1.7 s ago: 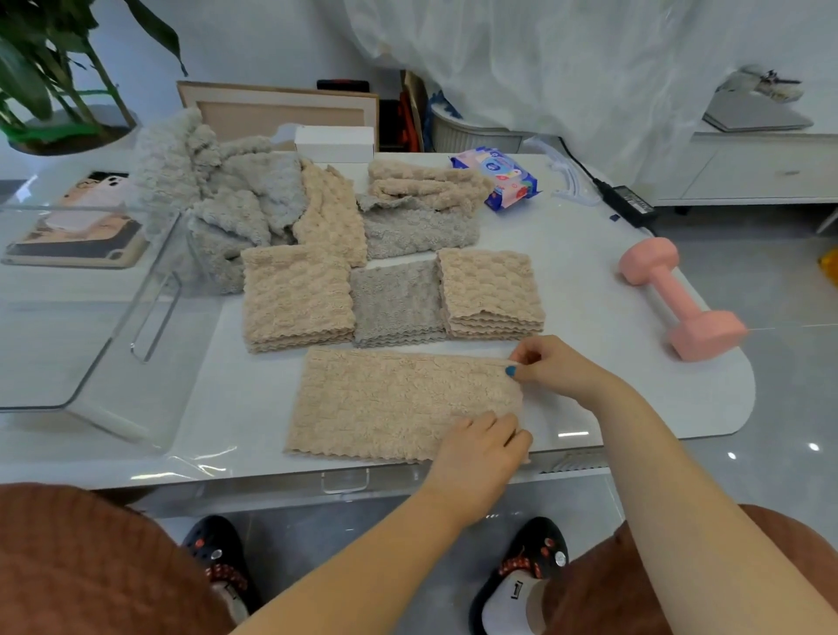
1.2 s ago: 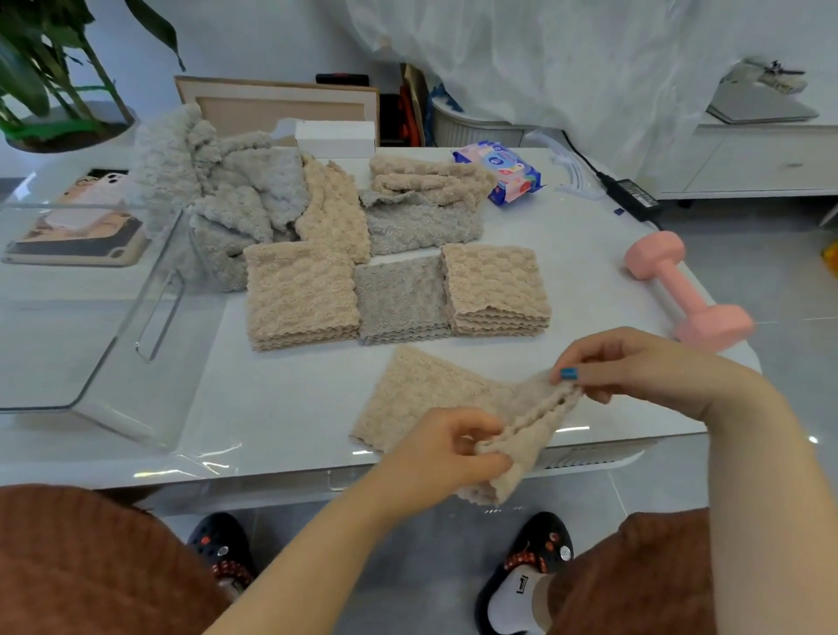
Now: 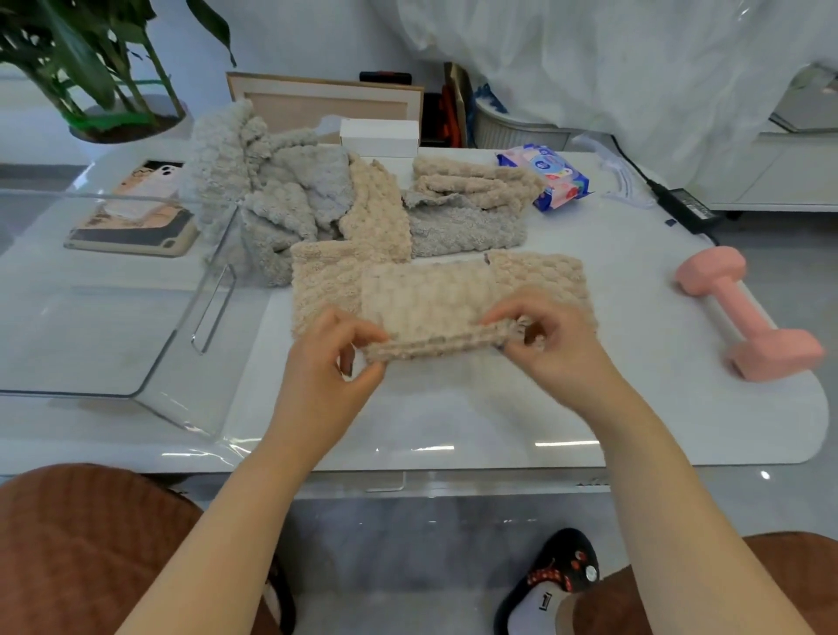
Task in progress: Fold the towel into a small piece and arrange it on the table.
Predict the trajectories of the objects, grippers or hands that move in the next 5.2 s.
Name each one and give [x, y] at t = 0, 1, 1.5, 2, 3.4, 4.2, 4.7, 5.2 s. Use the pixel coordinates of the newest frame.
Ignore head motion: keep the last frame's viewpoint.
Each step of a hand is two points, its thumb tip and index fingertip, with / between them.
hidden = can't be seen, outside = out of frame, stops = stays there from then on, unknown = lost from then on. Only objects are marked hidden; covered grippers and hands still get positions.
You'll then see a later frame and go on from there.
beige textured towel: [432, 308] [452, 354] [380, 161] [328, 247] [367, 286] stops
beige textured towel: [377, 209] [377, 209] [377, 209] [377, 209] [441, 175] [509, 363] [496, 388] [495, 381]
left hand: [385, 358]/[390, 342] [415, 346]/[379, 334] [319, 242]/[335, 232] [314, 301]/[309, 262] [451, 148]/[454, 142] [378, 279]/[390, 264] [422, 375]/[425, 374] [477, 404]/[477, 398]
right hand: [497, 342]/[478, 325] [476, 343]/[499, 341] [428, 242]/[409, 224] [396, 307]/[380, 280] [526, 302]/[508, 281] [590, 340]/[581, 335] [585, 415]/[592, 423] [592, 448]/[591, 448]

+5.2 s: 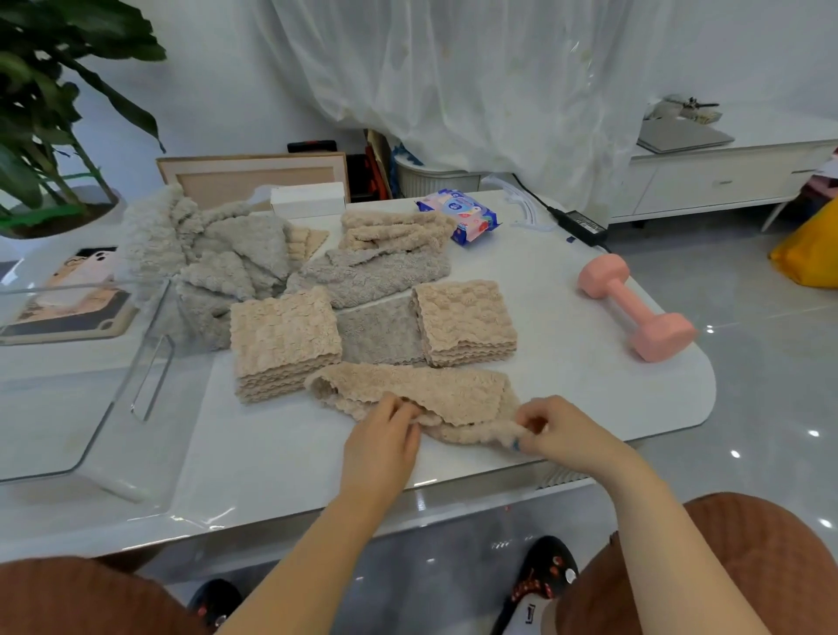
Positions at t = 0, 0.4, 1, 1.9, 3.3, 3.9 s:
beige textured towel: [426, 399] [409, 347] [343, 177] [405, 482] [389, 441] [393, 444]
left hand: [417, 425]/[416, 420] [320, 310]/[320, 300] [219, 201]/[237, 212] [320, 481]/[312, 501] [291, 402]/[300, 404] [314, 412]/[302, 417]
right hand: [519, 443]/[518, 443] [529, 316]/[523, 330] [507, 209]/[495, 195] [503, 458]/[501, 455] [474, 375]/[465, 376] [465, 389]/[466, 392]

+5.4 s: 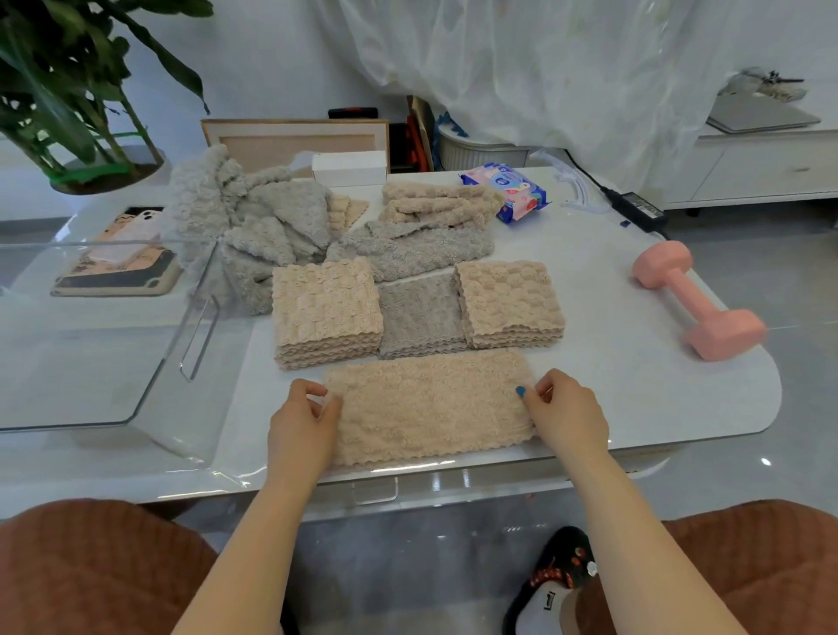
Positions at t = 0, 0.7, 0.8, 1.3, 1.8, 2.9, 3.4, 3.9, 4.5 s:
beige textured towel: [429, 406] [439, 408] [440, 406] [454, 405] [419, 402] [439, 407] [533, 262] [505, 289] [506, 297]
left hand: [337, 391]/[325, 391] [373, 406]/[361, 381] [395, 407]/[388, 381] [349, 389]/[340, 382] [390, 377]/[379, 358] [420, 387]/[404, 361] [498, 257]/[496, 285] [485, 295]/[462, 312] [358, 233]/[358, 224]
right hand: [524, 384]/[538, 401] [521, 385]/[552, 401] [516, 396]/[545, 412] [555, 355]/[575, 335] [417, 456]/[409, 442] [469, 414]/[495, 411] [570, 237]/[569, 218] [533, 284]/[526, 271] [506, 279]/[502, 261]

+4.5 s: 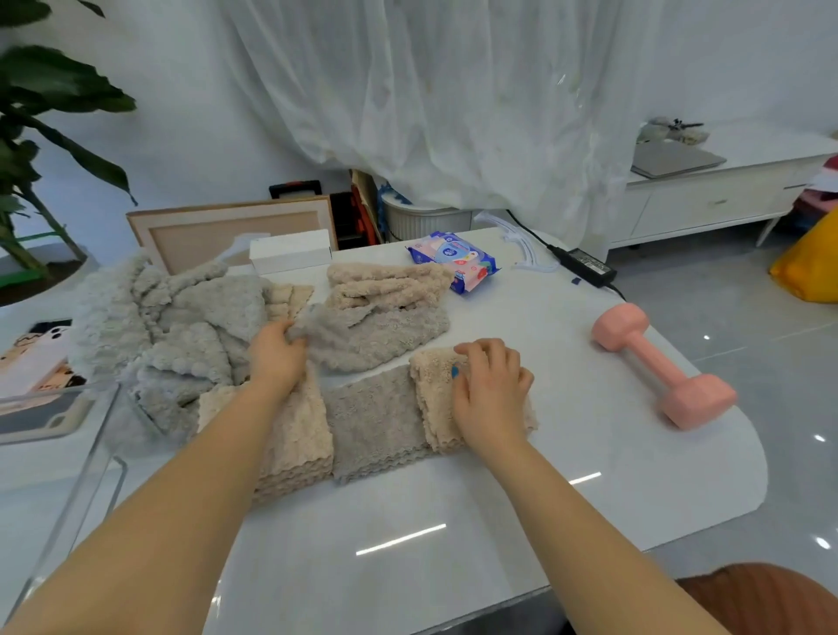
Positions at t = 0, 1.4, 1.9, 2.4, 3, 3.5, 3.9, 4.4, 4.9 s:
gray textured towel: [371, 335] [421, 506] [366, 463] outside [352, 429] [385, 596] [383, 562] stops
left hand: [299, 337]/[299, 325] [308, 420]/[301, 424] [255, 584]/[243, 542] outside [198, 430]/[216, 429] [288, 613]/[281, 617] [271, 547]/[255, 550] [263, 532]/[262, 527] [258, 517]/[256, 529]
right hand: [465, 376]/[458, 355] [478, 414]/[452, 401] [536, 378]/[536, 406] [488, 544]/[497, 551] [504, 362]/[506, 370] [484, 539]/[483, 545] [466, 477]/[460, 461] [485, 479]/[463, 469] [474, 470]/[467, 472]

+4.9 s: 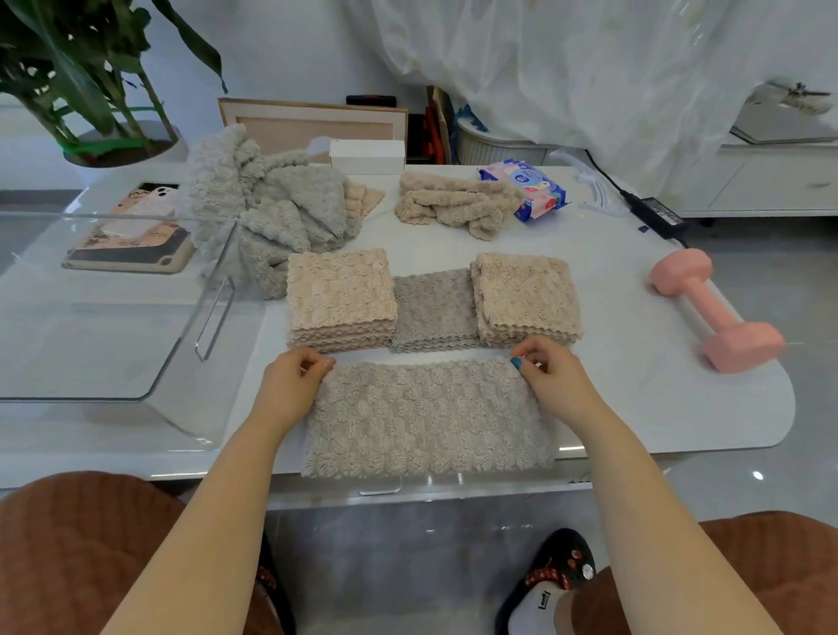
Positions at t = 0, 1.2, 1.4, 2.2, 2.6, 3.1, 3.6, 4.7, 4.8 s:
gray textured towel: [427, 418] [431, 417] [427, 418] [415, 410] [447, 414] [425, 435] [403, 431] [435, 288] [436, 285]
left hand: [329, 357]/[326, 366] [299, 440]/[323, 444] [328, 389]/[308, 412] [512, 502]/[521, 461] [540, 464]/[528, 461] [380, 426]/[375, 415] [344, 407]/[336, 404] [398, 333]/[407, 320] [414, 315]/[412, 306]
right hand: [518, 357]/[511, 358] [550, 417]/[551, 424] [519, 387]/[548, 410] [523, 385]/[530, 387] [577, 404]/[574, 397] [443, 384]/[440, 385] [409, 366]/[403, 364] [488, 324]/[471, 325] [485, 308]/[470, 311]

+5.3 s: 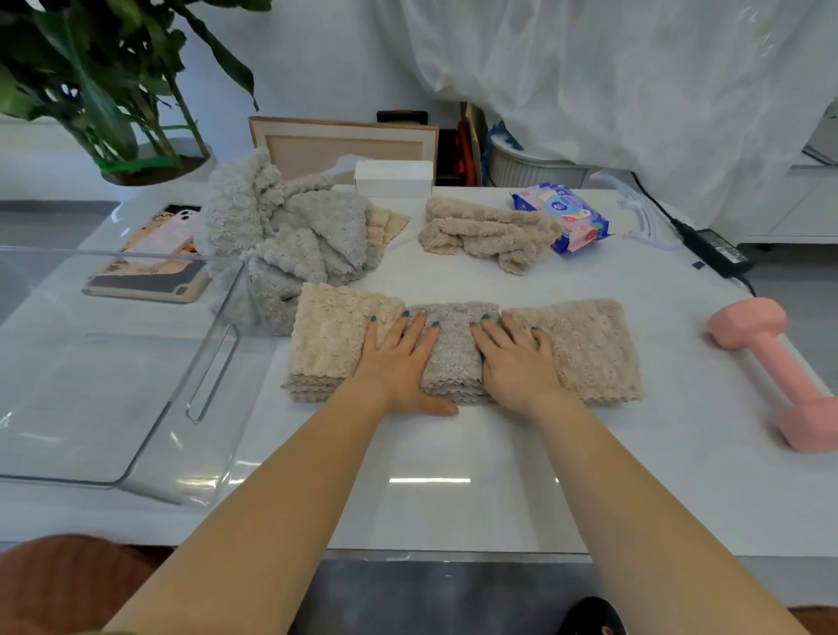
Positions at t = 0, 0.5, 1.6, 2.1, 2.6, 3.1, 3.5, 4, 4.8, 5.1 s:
gray textured towel: [285, 272] [283, 273] [478, 399] [528, 483] [523, 479] [474, 478] [465, 475] [495, 453] [493, 399] [468, 436]
left hand: [456, 405]/[434, 320] [342, 273]/[327, 269] [471, 322]/[491, 325] [495, 434]/[466, 392] [466, 435]/[433, 404] [398, 461]/[422, 416] [374, 428]/[339, 452] [394, 414]/[391, 431] [366, 378]/[358, 348] [354, 376]/[367, 366]
right hand: [485, 353]/[472, 318] [482, 324]/[468, 314] [516, 369]/[511, 363] [625, 470]/[639, 472] [652, 497]/[656, 500] [578, 483]/[562, 439] [591, 462]/[606, 487] [616, 432]/[630, 437] [665, 390]/[657, 381] [620, 403]/[605, 365]

